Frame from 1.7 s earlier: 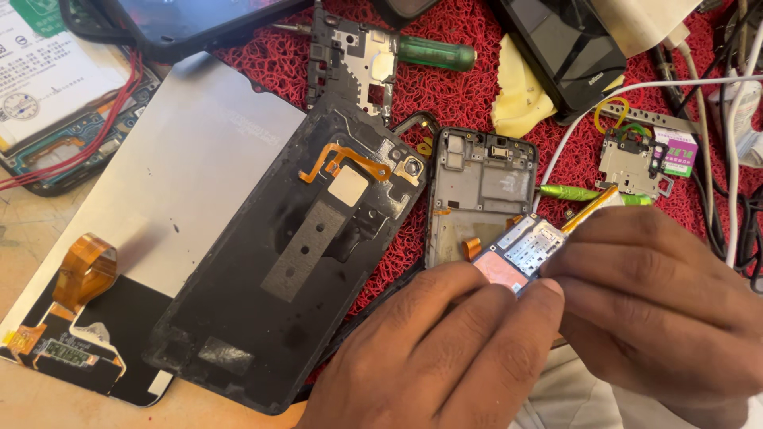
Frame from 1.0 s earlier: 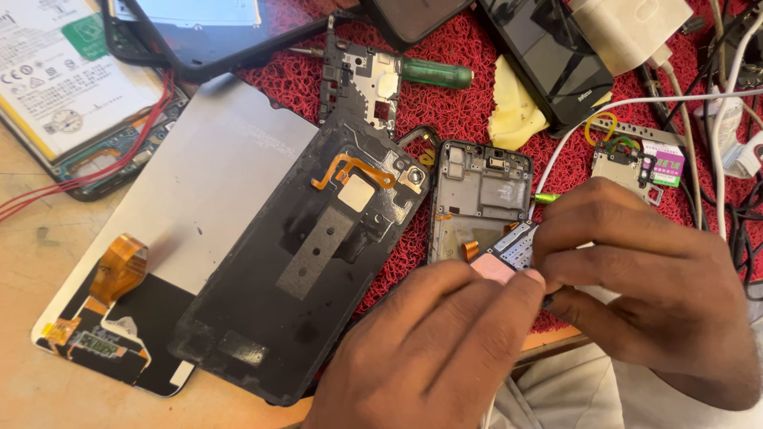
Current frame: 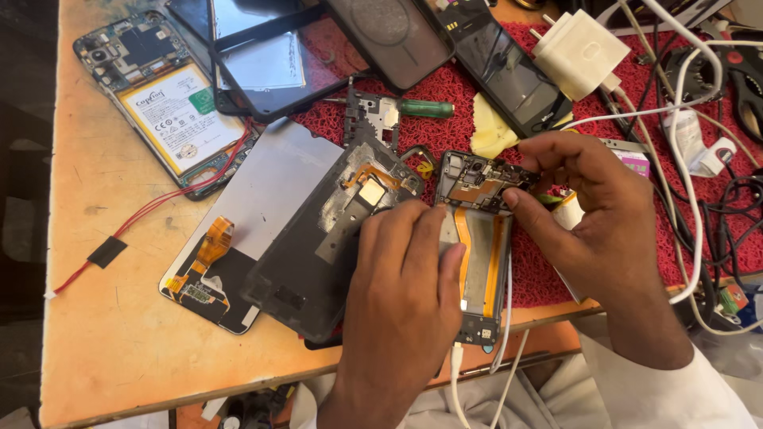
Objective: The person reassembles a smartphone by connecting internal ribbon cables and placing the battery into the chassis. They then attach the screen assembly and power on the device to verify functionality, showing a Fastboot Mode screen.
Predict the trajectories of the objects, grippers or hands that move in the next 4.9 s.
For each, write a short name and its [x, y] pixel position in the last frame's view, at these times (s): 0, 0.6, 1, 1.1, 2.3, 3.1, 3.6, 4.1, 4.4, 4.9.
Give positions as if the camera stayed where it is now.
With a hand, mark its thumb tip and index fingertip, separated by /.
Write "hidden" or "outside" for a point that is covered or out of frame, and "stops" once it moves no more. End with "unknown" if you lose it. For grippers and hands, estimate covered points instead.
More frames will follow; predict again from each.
black smartphone chassis: [476, 251] [476, 251] [474, 249] [474, 250] [497, 265] [539, 296] [543, 300] [532, 294] [529, 290] [541, 283]
phone motherboard: [483, 184] [494, 181] [498, 181] [498, 182] [545, 207] [580, 259] [568, 258] [560, 254] [558, 247] [572, 234]
left hand: [458, 251]/[441, 207] [464, 208]/[459, 167] [462, 207]/[450, 193] [460, 207]/[450, 192] [543, 185]/[531, 185] [562, 250]/[574, 218] [552, 255]/[561, 206] [560, 239]/[551, 175] [558, 227]/[529, 154] [529, 233]/[539, 211]
right hand: [511, 198]/[527, 151] [529, 191]/[541, 171] [531, 186]/[545, 165] [530, 184]/[545, 156] [552, 236]/[570, 156] [574, 282]/[602, 233] [576, 278]/[603, 225] [570, 257]/[554, 231] [572, 250]/[546, 224] [626, 226]/[582, 220]

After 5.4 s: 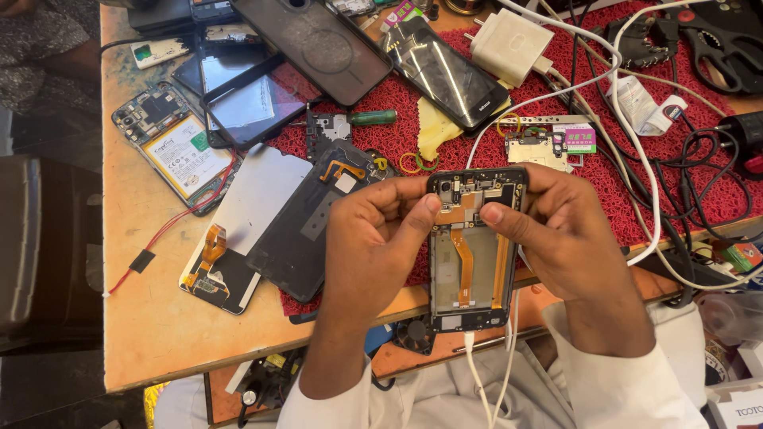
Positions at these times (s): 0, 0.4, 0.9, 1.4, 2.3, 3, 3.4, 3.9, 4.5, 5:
black smartphone chassis: [475, 250] [464, 255] [466, 245] [463, 244] [466, 243] [463, 248] [465, 253] [470, 264] stops
phone motherboard: [476, 200] [462, 204] [470, 201] [467, 201] [465, 207] [461, 204] [462, 204] [463, 214] stops
left hand: [436, 200]/[445, 187] [440, 219]/[441, 215] [443, 237]/[442, 193] [441, 230]/[443, 195] [441, 239]/[440, 201] [436, 233]/[438, 207] [440, 226]/[447, 207] [447, 213]/[451, 211] [446, 203]/[454, 204] [447, 211]/[449, 206]
right hand: [486, 211]/[479, 193] [477, 213]/[467, 193] [485, 210]/[477, 189] [484, 213]/[476, 192] [482, 217]/[474, 198] [477, 213]/[465, 196] [495, 198]/[473, 194] [489, 207]/[468, 202] [485, 209]/[465, 205] [483, 212]/[465, 207]

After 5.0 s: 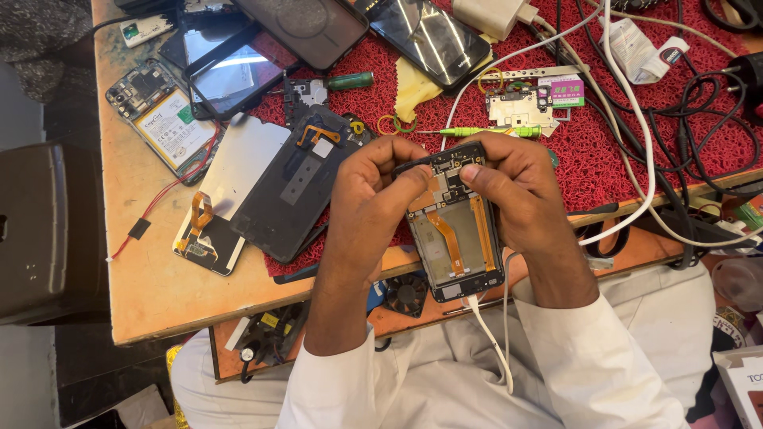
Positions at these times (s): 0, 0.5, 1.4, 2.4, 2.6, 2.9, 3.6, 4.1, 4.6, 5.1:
black smartphone chassis: [453, 223] [460, 222] [461, 226] [522, 424] [550, 416] [553, 426] outside [528, 389] [458, 291] [465, 276]
phone motherboard: [445, 179] [454, 175] [451, 181] hidden hidden hidden hidden [518, 346] [412, 243] [422, 237]
left hand: [426, 170]/[429, 165] [431, 182]/[425, 154] [428, 187]/[419, 167] outside outside outside outside [475, 370]/[466, 352] [362, 274]/[386, 240] [387, 236]/[394, 233]
right hand: [468, 171]/[451, 168] [469, 168]/[453, 165] [464, 175]/[449, 168] outside outside outside outside [571, 346]/[548, 283] [444, 223]/[416, 185] [441, 222]/[415, 193]

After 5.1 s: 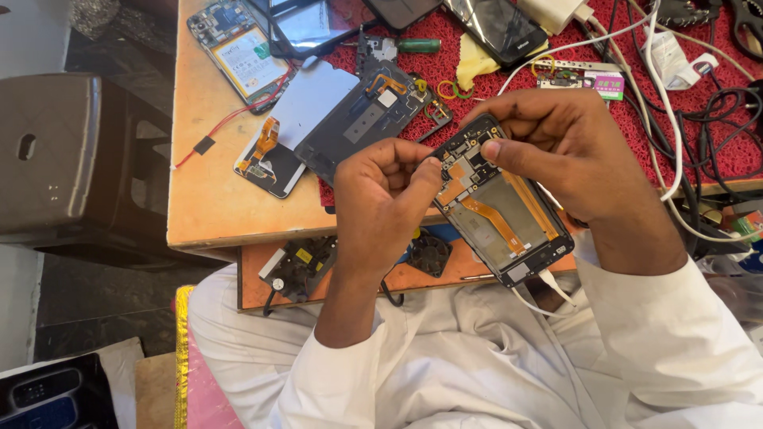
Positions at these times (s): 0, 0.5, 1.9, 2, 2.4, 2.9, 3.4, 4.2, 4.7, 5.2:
black smartphone chassis: [498, 203] [501, 197] [491, 176] [489, 171] [488, 162] [458, 166] [458, 153] [410, 181] stops
phone motherboard: [466, 166] [467, 155] [447, 152] [447, 145] [440, 143] [422, 137] [420, 116] [377, 138] stops
white phone battery with yellow edges: [555, 165] [555, 165] [555, 165] [555, 165] [555, 165] [555, 165] [571, 148] [600, 120] [445, 186] [446, 185]
left hand: [435, 163]/[439, 163] [451, 180]/[456, 165] [440, 150]/[460, 151] [432, 149]/[459, 140] [451, 177]/[461, 158] [394, 143]/[439, 90] [415, 193]/[435, 73] [335, 175]/[398, 91] [338, 173]/[415, 92] [335, 169]/[420, 93]
right hand: [487, 151]/[468, 125] [488, 143]/[471, 124] [505, 246]/[509, 132] [503, 241]/[515, 136] [509, 220]/[520, 136] [493, 232]/[498, 184] [484, 222]/[495, 168] [614, 125]/[617, 104] [469, 185]/[475, 147] [478, 187]/[488, 149]

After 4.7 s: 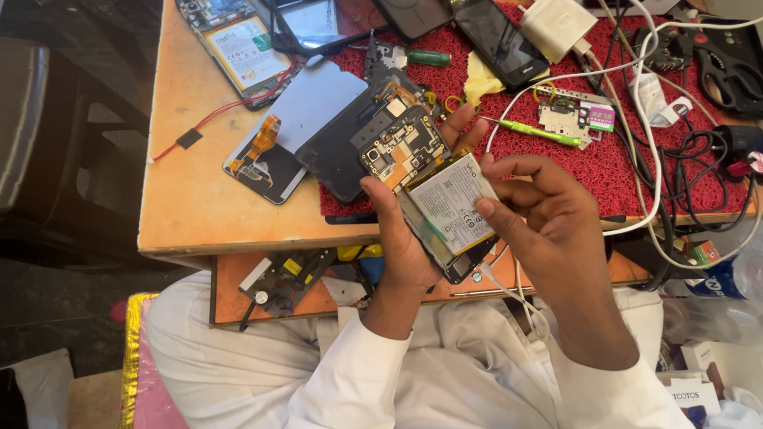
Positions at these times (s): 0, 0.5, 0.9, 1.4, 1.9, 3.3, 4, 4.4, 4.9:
black smartphone chassis: [429, 197] [423, 196] [428, 197] [432, 200] [484, 188] [528, 223] [592, 283] [602, 291] [591, 278]
phone motherboard: [403, 149] [398, 147] [406, 149] [408, 152] [470, 137] [531, 204] hidden hidden hidden
white phone battery with yellow edges: [457, 204] [456, 204] [445, 213] [446, 214] [497, 210] [520, 245] hidden hidden hidden
left hand: [355, 184]/[433, 107] [352, 179]/[436, 108] [355, 182]/[443, 108] [363, 183]/[444, 110] [461, 199]/[475, 168] [535, 247]/[517, 205] [550, 294]/[539, 244] [550, 299]/[543, 251] [551, 290]/[540, 242]
right hand: [481, 205]/[488, 168] [489, 208]/[501, 170] [469, 218]/[473, 180] [460, 233]/[470, 194] [510, 232]/[510, 208] [553, 229]/[540, 200] [600, 292]/[581, 252] [605, 286]/[583, 257] [593, 285]/[577, 252]

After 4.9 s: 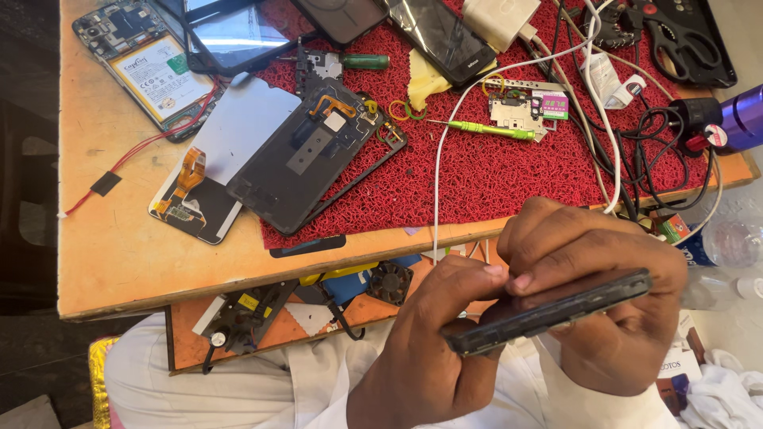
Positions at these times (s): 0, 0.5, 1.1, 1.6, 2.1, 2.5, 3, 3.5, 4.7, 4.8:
black smartphone chassis: [546, 310] [520, 270] [501, 258] [416, 230] [442, 240] [392, 334] [401, 346] [397, 333] [404, 332] [406, 332]
phone motherboard: hidden [520, 276] [502, 223] [394, 193] [357, 270] [330, 325] [327, 333] [348, 332] [381, 372] [383, 372]
white phone battery with yellow edges: hidden hidden [500, 291] [432, 250] [419, 299] [409, 334] [445, 344] [425, 323] [424, 304] [424, 302]
left hand: [510, 315]/[489, 274] [504, 306]/[476, 251] [506, 281]/[485, 237] [447, 256]/[415, 199] [435, 270]/[388, 157] [350, 316]/[375, 299] [357, 361]/[366, 360] [320, 375]/[335, 337] [355, 403]/[353, 368] [360, 383]/[355, 368]
right hand: [547, 323]/[528, 283] [545, 295]/[526, 268] [532, 245]/[510, 224] [456, 344]/[468, 224] [464, 341]/[454, 245] [468, 400]/[446, 327] [483, 392]/[460, 322] [459, 339]/[462, 320] [467, 349]/[454, 323] [467, 349]/[455, 326]

